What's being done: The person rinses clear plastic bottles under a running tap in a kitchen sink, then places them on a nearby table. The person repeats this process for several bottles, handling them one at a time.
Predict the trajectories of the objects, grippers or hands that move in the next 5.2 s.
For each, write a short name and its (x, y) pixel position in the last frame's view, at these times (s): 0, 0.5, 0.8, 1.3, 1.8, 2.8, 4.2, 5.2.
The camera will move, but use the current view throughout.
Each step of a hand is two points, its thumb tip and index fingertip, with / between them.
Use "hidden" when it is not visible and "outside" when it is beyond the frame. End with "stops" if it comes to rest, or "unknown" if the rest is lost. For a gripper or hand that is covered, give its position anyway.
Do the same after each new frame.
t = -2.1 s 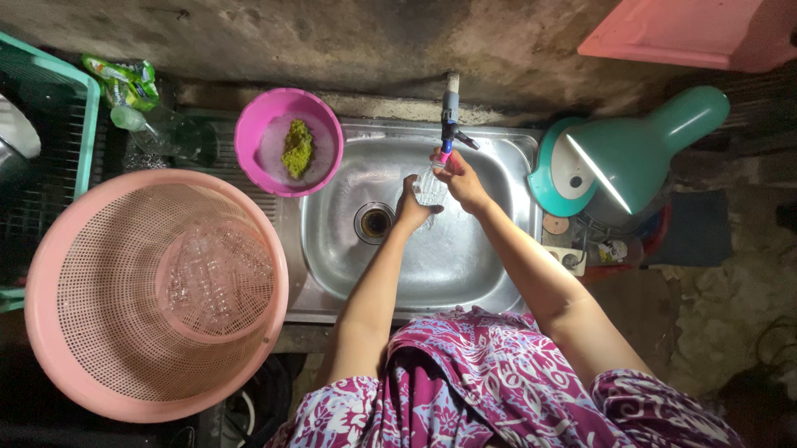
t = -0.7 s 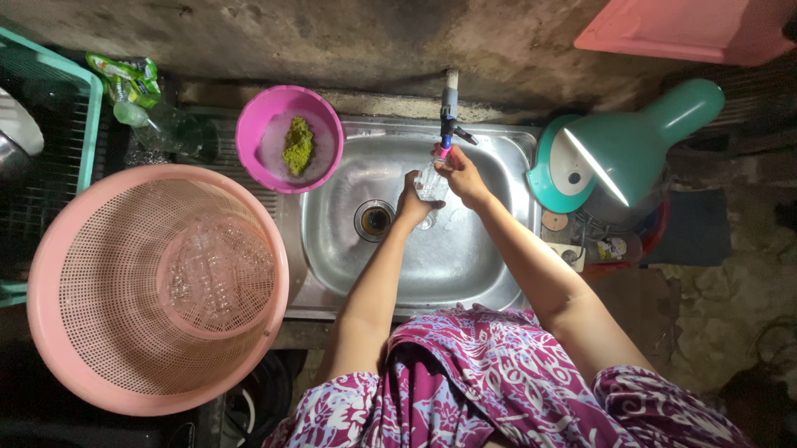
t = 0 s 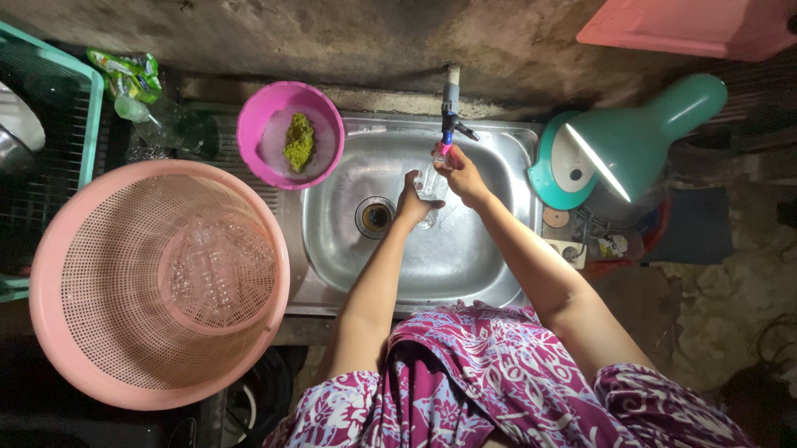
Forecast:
clear plastic bottle: (431, 182) (405, 219) (384, 211) (421, 179) (411, 180) (426, 166) (425, 173) (432, 170)
left hand: (443, 205)/(417, 174) (385, 211)/(386, 209) (367, 193)/(375, 187) (413, 177)/(385, 153) (367, 174)/(393, 168) (393, 162)/(373, 141) (433, 190)/(403, 152) (448, 199)/(426, 152)
right hand: (437, 167)/(435, 148) (424, 184)/(426, 167) (442, 164)/(437, 162) (458, 170)/(443, 166) (445, 154)/(448, 137) (471, 151)/(466, 143) (463, 152)/(451, 147) (452, 165)/(446, 154)

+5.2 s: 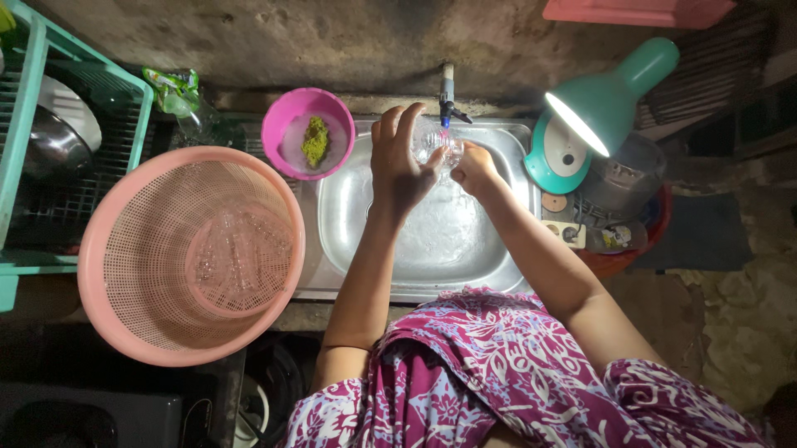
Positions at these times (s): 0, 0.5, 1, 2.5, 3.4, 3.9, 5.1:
clear plastic bottle: (432, 147) (424, 141) (423, 137) (429, 137) (409, 130) (404, 124) (398, 150)
left hand: (443, 153)/(421, 105) (433, 151)/(411, 109) (431, 146)/(408, 106) (445, 151)/(404, 106) (391, 148)/(374, 138) (416, 151)/(375, 125) (252, 235)/(206, 240)
right hand: (453, 155)/(447, 146) (464, 128)/(470, 117) (470, 121)/(473, 117) (439, 156)/(419, 107) (400, 158)/(420, 97) (418, 170)/(433, 124) (408, 184)/(418, 137)

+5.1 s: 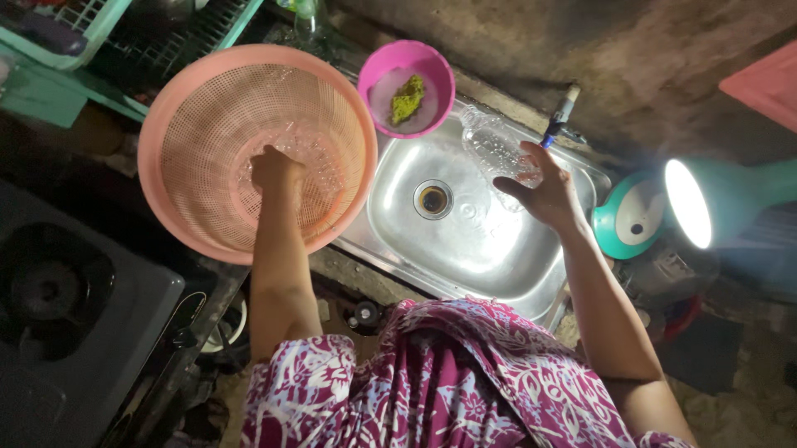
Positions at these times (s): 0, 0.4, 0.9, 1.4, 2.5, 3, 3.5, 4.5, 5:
clear plastic bottle: (501, 147) (500, 148) (518, 152) (516, 157) (519, 188) (533, 188) (561, 181) (594, 183) (570, 185)
clear plastic bottle: (286, 164) (339, 134) (444, 142) (453, 144) (487, 177) (508, 185) (511, 166) (531, 195) (521, 231)
left hand: (310, 161)/(264, 146) (353, 133)/(325, 94) (440, 153)/(437, 119) (435, 154)/(442, 122) (483, 132)/(475, 141) (486, 219)/(499, 146) (506, 197)/(490, 141) (518, 226)/(504, 158) (487, 254)/(510, 184)
right hand: (497, 184)/(525, 143) (499, 182)/(527, 142) (516, 196)/(543, 152) (514, 197)/(538, 148) (510, 215)/(517, 162) (516, 215)/(534, 161) (542, 198)/(589, 153) (557, 196)/(637, 160) (556, 204)/(612, 150)

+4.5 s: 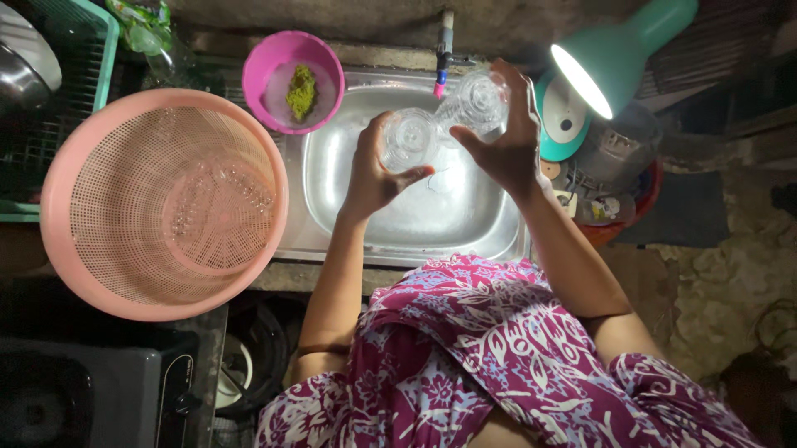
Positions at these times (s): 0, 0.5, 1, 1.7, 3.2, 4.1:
clear plastic bottle: (474, 103) (456, 114) (438, 93) (484, 85) (474, 105) (511, 104)
clear plastic bottle: (408, 141) (426, 175) (417, 156) (397, 118) (398, 120) (435, 121)
left hand: (432, 174)/(391, 114) (416, 212)/(415, 137) (412, 186)/(411, 103) (428, 155)/(375, 92) (424, 156)/(376, 100) (459, 156)/(403, 105)
right hand: (450, 130)/(501, 64) (450, 139)/(480, 65) (442, 130)/(447, 64) (456, 117)/(507, 60) (449, 144)/(504, 72) (487, 140)/(536, 68)

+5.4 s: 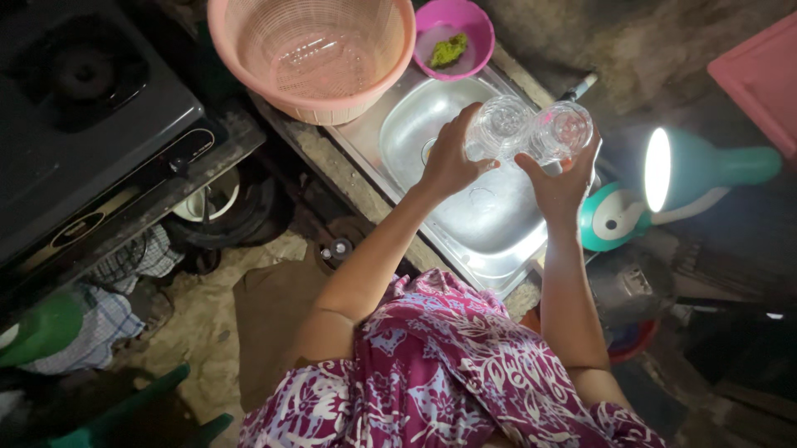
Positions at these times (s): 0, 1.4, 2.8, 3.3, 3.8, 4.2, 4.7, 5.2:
clear plastic bottle: (555, 134) (192, 141) outside outside outside outside outside outside
clear plastic bottle: (499, 129) (159, 176) outside outside outside outside outside outside
left hand: (499, 166)/(477, 103) (200, 211)/(124, 161) outside outside outside outside outside outside
right hand: (515, 157)/(582, 116) (207, 180)/(223, 106) outside outside outside outside outside outside

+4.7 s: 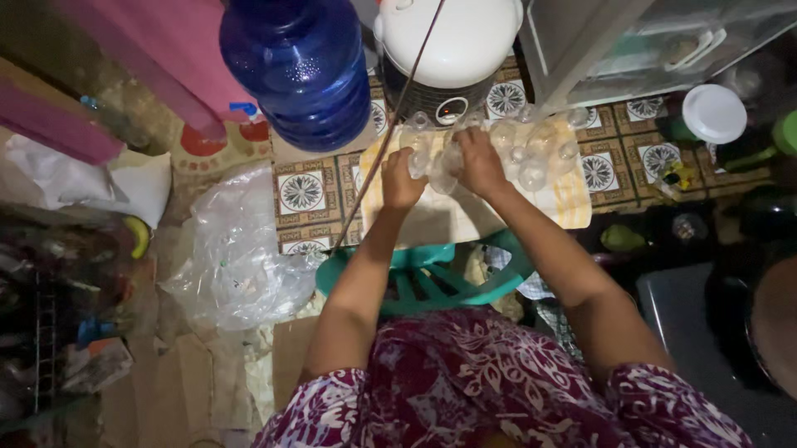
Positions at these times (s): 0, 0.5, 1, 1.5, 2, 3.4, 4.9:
clear plastic bottle: (450, 162) (443, 172) (443, 172) (443, 172) (442, 164) (437, 147) (438, 155)
clear plastic bottle: (418, 159) (416, 167) (402, 168) (397, 165) stops
clear plastic bottle: (471, 122) (447, 129) (397, 137) stops
clear plastic bottle: (502, 134) (502, 134) (502, 134) (460, 132) (445, 126) (433, 123) (433, 123)
clear plastic bottle: hidden hidden (503, 136) (503, 136) (503, 136) (463, 131) (473, 129)
left hand: (426, 177)/(411, 149) (426, 183)/(402, 154) (412, 181)/(390, 154) (411, 184)/(386, 152) (456, 181)/(457, 152) stops
right hand: (452, 173)/(456, 140) (440, 149)/(439, 120) (405, 134)/(390, 118) (463, 130)/(459, 114) (444, 121)/(440, 111) (471, 128)/(463, 118) (532, 157)/(531, 136)

